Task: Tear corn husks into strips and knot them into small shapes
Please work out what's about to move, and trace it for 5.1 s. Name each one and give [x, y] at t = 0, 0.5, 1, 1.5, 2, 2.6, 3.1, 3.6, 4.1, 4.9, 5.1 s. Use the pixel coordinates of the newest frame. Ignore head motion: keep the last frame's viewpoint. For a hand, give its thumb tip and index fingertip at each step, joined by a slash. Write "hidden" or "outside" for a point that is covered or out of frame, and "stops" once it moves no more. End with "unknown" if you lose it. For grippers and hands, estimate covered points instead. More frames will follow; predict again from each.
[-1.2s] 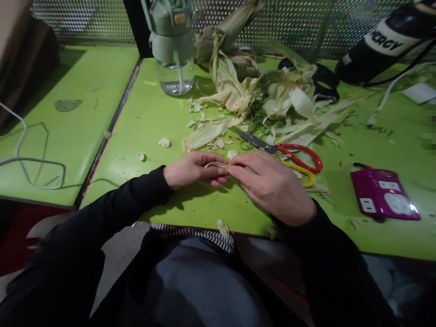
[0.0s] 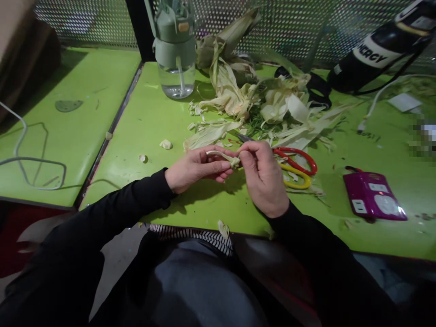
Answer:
knotted corn husk strip: [235, 162] [239, 171] [235, 165] [238, 164] [231, 160] [222, 165] [225, 168] [231, 174] [222, 159] [231, 163] [229, 162]
left hand: [236, 168]/[235, 158] [240, 185]/[233, 170] [237, 174]/[226, 166] [236, 176]/[228, 165] [235, 174]/[230, 167] [230, 178]/[227, 170] [232, 180]/[222, 182] [244, 180]/[234, 186] [230, 167]/[226, 160] [232, 170]/[222, 162] [228, 168]/[220, 167]
right hand: [241, 152]/[236, 154] [253, 150]/[248, 153] [236, 158]/[235, 159] [241, 153]/[246, 164] [227, 161]/[230, 162] [230, 165]/[228, 167] [226, 165]/[227, 161] [230, 159]/[232, 161] [234, 169]/[242, 183] [234, 154]/[236, 161] [230, 155]/[232, 160]

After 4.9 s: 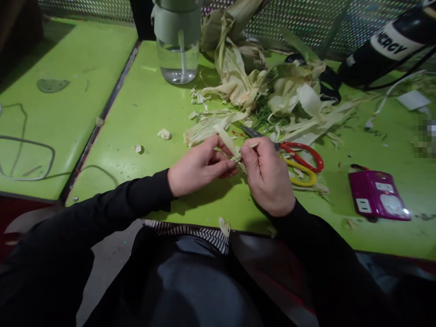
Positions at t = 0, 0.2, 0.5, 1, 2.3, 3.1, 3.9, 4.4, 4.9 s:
knotted corn husk strip: [237, 156] [234, 156] [236, 157] [233, 150] [230, 150] [239, 166] [235, 151] [233, 152] [234, 155]
left hand: [237, 164]/[227, 156] [232, 163]/[224, 161] [233, 165]/[227, 175] [233, 149]/[223, 157] [244, 162]/[227, 157] [238, 179]/[236, 177] [235, 152]/[234, 157] [244, 161]/[230, 154] [249, 160]/[235, 154]
right hand: [241, 147]/[242, 155] [236, 148]/[237, 154] [241, 145]/[241, 153] [227, 160]/[230, 149] [238, 151]/[235, 153] [233, 154]/[234, 158] [255, 137]/[250, 134] [237, 153]/[236, 158] [245, 153]/[243, 159]

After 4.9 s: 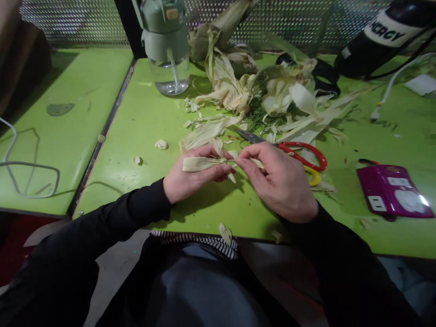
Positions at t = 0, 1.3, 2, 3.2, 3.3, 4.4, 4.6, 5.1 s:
knotted corn husk strip: [227, 161] [231, 175] [226, 159] [227, 159] [227, 161] [227, 156] [225, 156] [230, 162]
left hand: [239, 166]/[229, 159] [244, 183]/[238, 190] [233, 163]/[229, 161] [240, 169]/[223, 162] [243, 168]/[229, 163] [229, 162]/[223, 150] [226, 161]/[221, 154] [239, 172]/[226, 162]
right hand: [237, 158]/[236, 164] [230, 159]/[235, 167] [230, 161]/[230, 165] [232, 168]/[229, 176] [233, 170]/[230, 179] [231, 161]/[232, 162] [229, 160]/[231, 155] [233, 155]/[237, 158]

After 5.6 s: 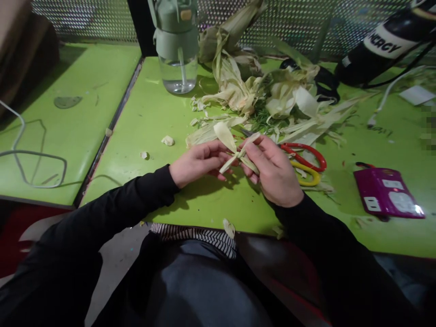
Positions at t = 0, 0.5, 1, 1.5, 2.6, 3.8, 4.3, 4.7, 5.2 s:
knotted corn husk strip: [238, 155] [234, 150] [234, 157] [232, 147] [230, 158] [231, 159] [237, 157] stops
left hand: [232, 162]/[233, 158] [230, 154]/[227, 155] [242, 166]/[227, 161] [227, 148]/[227, 147] [230, 167]/[231, 152] [234, 154]/[230, 160] [241, 156]/[231, 156] [247, 158]/[228, 159] [240, 164]/[227, 162]
right hand: [244, 141]/[242, 149] [236, 153]/[243, 142] [236, 158]/[234, 160] [237, 160]/[234, 146] [232, 164]/[231, 165] [235, 164]/[234, 155] [239, 161]/[237, 158] [244, 162]/[238, 163] [240, 161]/[241, 162]

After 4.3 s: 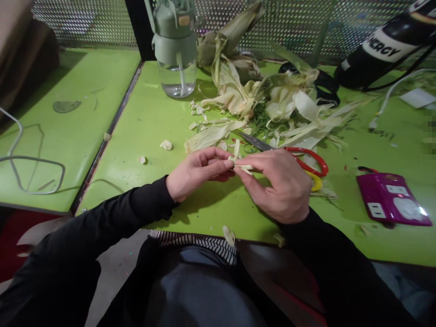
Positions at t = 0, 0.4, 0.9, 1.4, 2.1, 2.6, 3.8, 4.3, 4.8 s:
left hand: [239, 162]/[229, 161] [245, 165]/[226, 165] [238, 170]/[226, 167] [243, 167]/[223, 162] [241, 171]/[230, 157] [235, 171]/[239, 156] [235, 156]/[226, 155] [235, 163]/[224, 157] [241, 182]/[232, 169]
right hand: [238, 167]/[236, 165] [242, 168]/[236, 169] [238, 167]/[239, 168] [241, 164]/[242, 163] [238, 168]/[239, 172] [238, 166]/[239, 170] [227, 182]/[224, 177] [235, 171]/[233, 173] [234, 168]/[237, 166]

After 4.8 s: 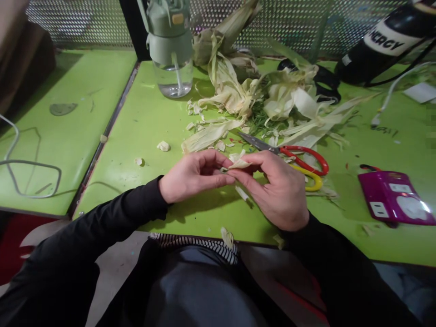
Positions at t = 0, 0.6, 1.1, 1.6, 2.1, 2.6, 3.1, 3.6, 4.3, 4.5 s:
left hand: [238, 183]/[230, 170] [238, 177]/[226, 169] [236, 175]/[222, 164] [228, 181]/[223, 167] [236, 174]/[224, 165] [236, 172]/[225, 167] [241, 174]/[227, 168] [238, 168]/[223, 166] [242, 175]/[225, 171] [237, 177]/[227, 175]
right hand: [231, 168]/[234, 167] [237, 167]/[236, 168] [235, 171]/[225, 172] [231, 171]/[229, 171] [236, 168]/[235, 171] [235, 167]/[234, 169] [239, 167]/[239, 163] [245, 163]/[243, 167] [248, 161]/[246, 161] [247, 161]/[245, 159]

